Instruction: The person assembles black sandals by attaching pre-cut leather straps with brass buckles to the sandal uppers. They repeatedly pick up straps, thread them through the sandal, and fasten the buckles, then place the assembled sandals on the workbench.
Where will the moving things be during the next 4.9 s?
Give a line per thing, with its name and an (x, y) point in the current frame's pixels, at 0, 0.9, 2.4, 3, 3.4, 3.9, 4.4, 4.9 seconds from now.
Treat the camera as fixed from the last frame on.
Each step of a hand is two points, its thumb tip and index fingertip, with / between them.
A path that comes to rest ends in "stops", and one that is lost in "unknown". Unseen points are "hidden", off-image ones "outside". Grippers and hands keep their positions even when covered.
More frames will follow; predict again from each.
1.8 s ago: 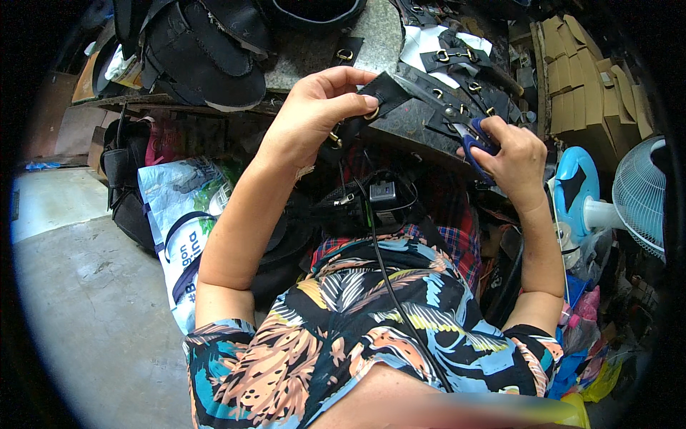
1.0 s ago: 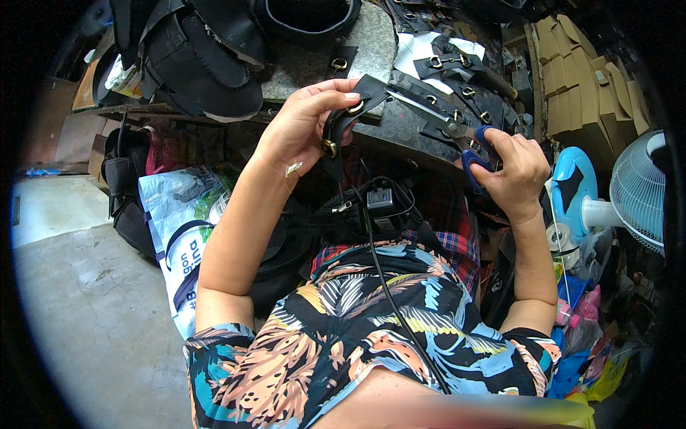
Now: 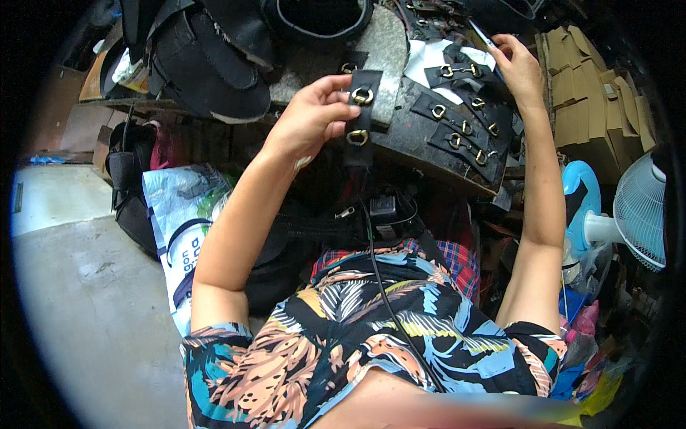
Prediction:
blue-handled scissors: (491, 45) (498, 57) stops
black leather strap with brass buckle: (360, 116) (383, 83) stops
black leather strap with brass buckle: hidden hidden (440, 14) (446, 116) (361, 82) (364, 110) (366, 103) (375, 154)
black leather strap with brass buckle: hidden hidden hidden (455, 54) (449, 40) (441, 54) stops
left hand: (357, 108)/(357, 81) (318, 76)/(323, 62) (332, 74)/(339, 63) (426, 105)/(430, 100) (360, 87)/(355, 77) (364, 107)/(371, 97) (348, 92)/(348, 79) (352, 168)/(368, 144)
right hand: (487, 48)/(492, 41) (404, 68)/(404, 41) (449, 13)/(448, 4) (468, 60)/(468, 36) (458, 51)/(457, 31) (408, 81)/(398, 63) (397, 133)/(387, 107) (412, 127)/(402, 109)

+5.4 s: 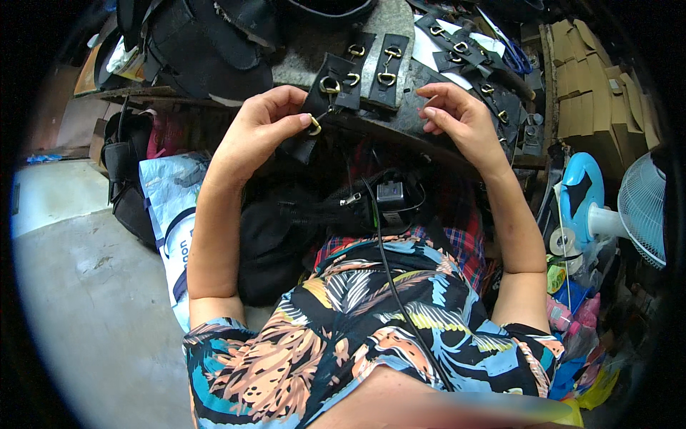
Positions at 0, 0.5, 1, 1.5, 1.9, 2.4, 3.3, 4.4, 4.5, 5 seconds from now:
blue-handled scissors: (507, 46) (507, 46) (507, 46) (507, 46) (507, 46) (514, 50) (524, 55) (468, 113) stops
black leather strap with brass buckle: (389, 66) (391, 60) (371, 54) stops
black leather strap with brass buckle: (323, 105) (432, 77) (407, 64) (409, 58) stops
black leather strap with brass buckle: (448, 39) (448, 39) (448, 39) (449, 38) (448, 39) (489, 39) (371, 92) (373, 105) (374, 104) (381, 102)
left hand: (313, 121)/(319, 108) (385, 94)/(393, 74) (374, 94)/(382, 68) (345, 54)/(345, 46) (344, 53)/(342, 47) (392, 47)/(393, 49) (377, 69)/(389, 69) (383, 70)/(390, 79) (384, 71)/(393, 79) (390, 66)/(397, 74)
right hand: (426, 109)/(416, 93) (426, 76)/(429, 70) (404, 68)/(421, 28) (462, 54)/(461, 36) (469, 60)/(474, 43) (490, 59)/(487, 45) (523, 60)/(523, 59) (482, 146)/(499, 120) (482, 146)/(499, 119) (474, 152)/(494, 126)

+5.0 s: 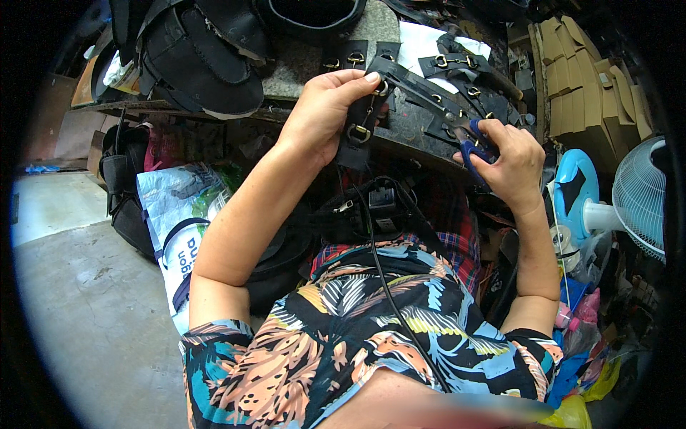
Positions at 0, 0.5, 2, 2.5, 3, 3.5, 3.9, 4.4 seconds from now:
blue-handled scissors: (454, 121) (455, 126) (501, 55) (486, 36) (493, 48) stops
black leather strap with brass buckle: (368, 110) (367, 115) (356, 120) (336, 119) (420, 116) (443, 91) (427, 82) (420, 83)
left hand: (375, 75)/(383, 82) (375, 78)/(381, 87) (370, 93)/(371, 92) (336, 98)/(350, 76) (374, 91)/(370, 70) (316, 56)/(315, 52) (320, 59)/(317, 58) (322, 62)/(319, 60)
right hand: (462, 155)/(481, 128) (464, 159)/(482, 137) (505, 65)/(515, 65) (485, 46)/(489, 38) (412, 120)/(405, 94) (447, 80)/(449, 64) (434, 74)/(438, 60) (428, 72)/(434, 41)

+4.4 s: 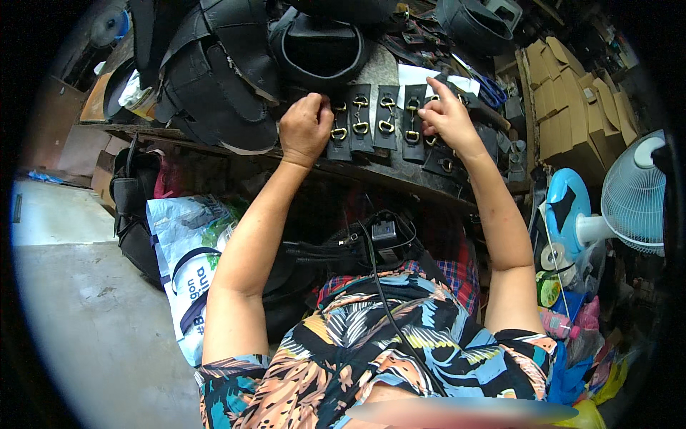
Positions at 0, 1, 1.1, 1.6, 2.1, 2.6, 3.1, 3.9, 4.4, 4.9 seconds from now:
black loafer upper with brass buckle: (348, 9) outside outside (388, 127) (389, 133) (391, 140) (390, 140) (391, 139) (392, 133) (385, 132)
left hand: (326, 105)/(323, 103) (325, 106)/(322, 104) (323, 106)/(322, 103) (313, 99)/(340, 104) (353, 120)/(353, 102) (367, 142)/(354, 108) (357, 148)/(352, 108) (368, 143)/(359, 111) (346, 140)/(345, 102) (322, 144)/(338, 106)
right hand: (421, 111)/(426, 81) (354, 4)/outside (386, 18)/outside (435, 197)/(437, 188) (440, 191)/(438, 184) stops

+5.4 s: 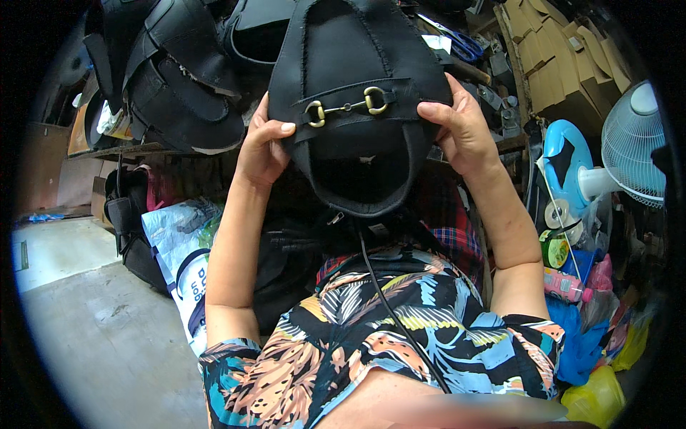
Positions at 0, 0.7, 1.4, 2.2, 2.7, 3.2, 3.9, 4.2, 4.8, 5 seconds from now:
black loafer upper with brass buckle: (352, 105) (357, 107) (355, 101) outside (275, 8) outside stops
left hand: (291, 128)/(295, 80) (294, 97)/(299, 72) (294, 98)/(299, 72) (289, 76)/(285, 54) (269, 82)/(262, 73) (291, 84)/(286, 59) (269, 73)/(247, 47) (270, 74)/(248, 50) (274, 73)/(253, 50) (277, 76)/(254, 53)
right hand: (422, 109)/(414, 72) (419, 105)/(402, 87) (419, 99)/(399, 74) (431, 46)/(450, 17) (282, 5)/outside (426, 109)/(432, 80) (459, 130)/(462, 109) (458, 129)/(464, 108) (445, 131)/(456, 106) (445, 133)/(456, 110)

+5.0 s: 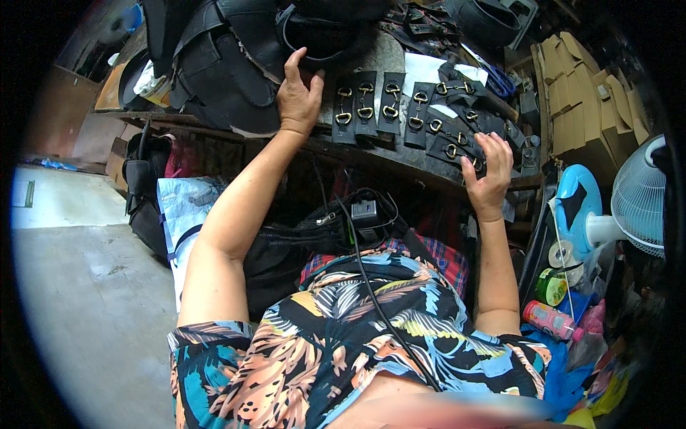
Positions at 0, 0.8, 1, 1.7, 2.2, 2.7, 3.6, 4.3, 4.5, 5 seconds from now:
black loafer upper with brass buckle: (338, 8) (338, 8) outside outside hidden hidden hidden hidden hidden hidden
plain black loafer upper: (324, 36) (324, 36) (319, 30) (312, 29) stops
black leather strap with brass buckle: hidden hidden hidden (421, 23) (424, 88) (402, 96) (382, 183) (389, 190) (390, 194) (398, 170)
left hand: (318, 75)/(301, 49) (312, 70)/(299, 50) (321, 79)/(312, 58) (324, 94)/(324, 85) (393, 95)/(398, 79) (354, 95)/(367, 78) (334, 182)/(350, 165) (347, 180)/(356, 169) (351, 181)/(363, 170) (354, 159)/(365, 151)
right hand: (465, 157)/(478, 137) (375, 81)/(387, 44) (337, 68)/(352, 29) (437, 20)/(428, 12) (455, 81)/(451, 70) (453, 93)/(435, 79) (422, 171)/(415, 160) (431, 197)/(427, 176) (434, 203)/(426, 183) (445, 178)/(442, 153)

